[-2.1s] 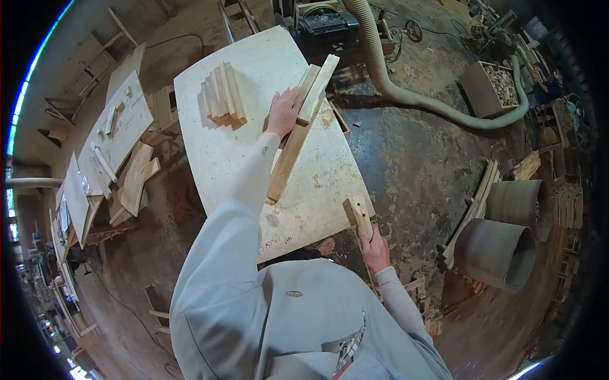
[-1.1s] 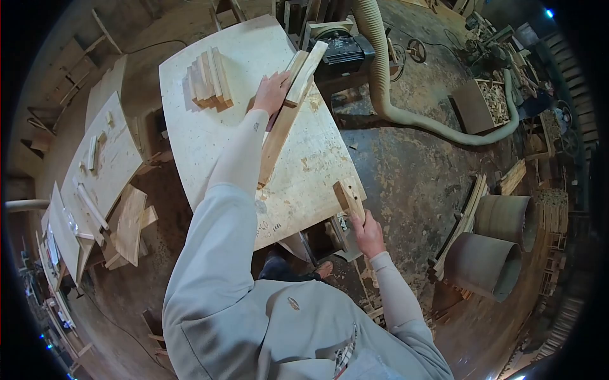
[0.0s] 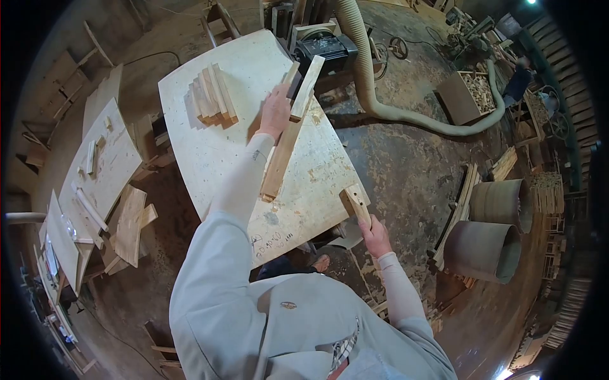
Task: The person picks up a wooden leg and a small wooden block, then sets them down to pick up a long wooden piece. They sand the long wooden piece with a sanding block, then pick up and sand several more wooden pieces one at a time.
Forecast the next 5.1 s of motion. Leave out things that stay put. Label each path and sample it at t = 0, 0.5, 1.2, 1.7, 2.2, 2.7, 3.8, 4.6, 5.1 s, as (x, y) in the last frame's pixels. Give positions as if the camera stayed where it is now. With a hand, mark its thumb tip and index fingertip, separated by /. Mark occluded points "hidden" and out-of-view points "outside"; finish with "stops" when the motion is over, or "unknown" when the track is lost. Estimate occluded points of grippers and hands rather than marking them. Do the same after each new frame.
left hand: (290, 99)/(289, 85) (283, 100)/(281, 99) (291, 89)/(286, 87) (290, 87)/(285, 85) (291, 90)/(285, 87) (288, 98)/(283, 87) (294, 87)/(290, 86) (295, 81)/(290, 81) (296, 82)/(290, 81)

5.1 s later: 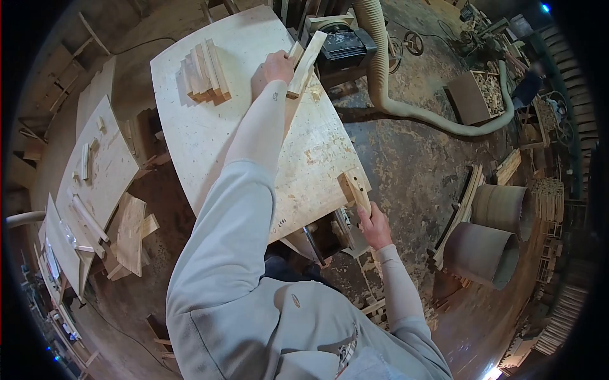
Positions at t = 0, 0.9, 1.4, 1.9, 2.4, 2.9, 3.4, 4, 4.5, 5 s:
small angled wooden block: (293, 56) (287, 51) (293, 61) (298, 53) (298, 50) (295, 50) (291, 54) (287, 58) (282, 61) (278, 69)
sliding plywood saw table with fence and wooden leg handle: (259, 123) (254, 129) (254, 128) (254, 125) (257, 122) (257, 120) (258, 132) (262, 133) (264, 134) (258, 141)
left hand: (294, 58)/(288, 58) (287, 58)/(282, 50) (288, 62)/(285, 66) (295, 55)/(292, 57) (296, 51)/(293, 54) (294, 50)/(291, 51) (291, 54)/(287, 54) (286, 60)/(284, 61) (283, 62)/(278, 61) (273, 73)/(271, 71)
right hand: (361, 206)/(363, 208) (368, 205)/(371, 209) (367, 204)/(371, 207) (363, 206)/(368, 209) (359, 207)/(362, 208) (359, 206)/(361, 208) (362, 209)/(367, 211) (371, 206)/(376, 211) stops

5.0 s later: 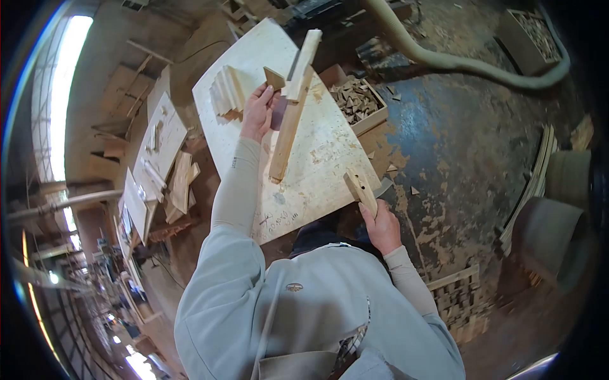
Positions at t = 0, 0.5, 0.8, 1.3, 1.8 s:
small angled wooden block: (274, 79) (253, 132) (224, 151) (253, 185) (359, 216)
sliding plywood saw table with fence and wooden leg handle: (281, 139) (285, 134) (286, 133) (269, 131) (269, 131)
left hand: (268, 87)/(270, 81) (246, 138)/(251, 132) (219, 157)/(224, 150) (246, 186)/(250, 172) (346, 219)/(352, 203)
right hand: (363, 208)/(374, 209) (364, 204)/(375, 204) (365, 206)/(375, 208) (302, 205)/(321, 184) (364, 226)/(366, 221)

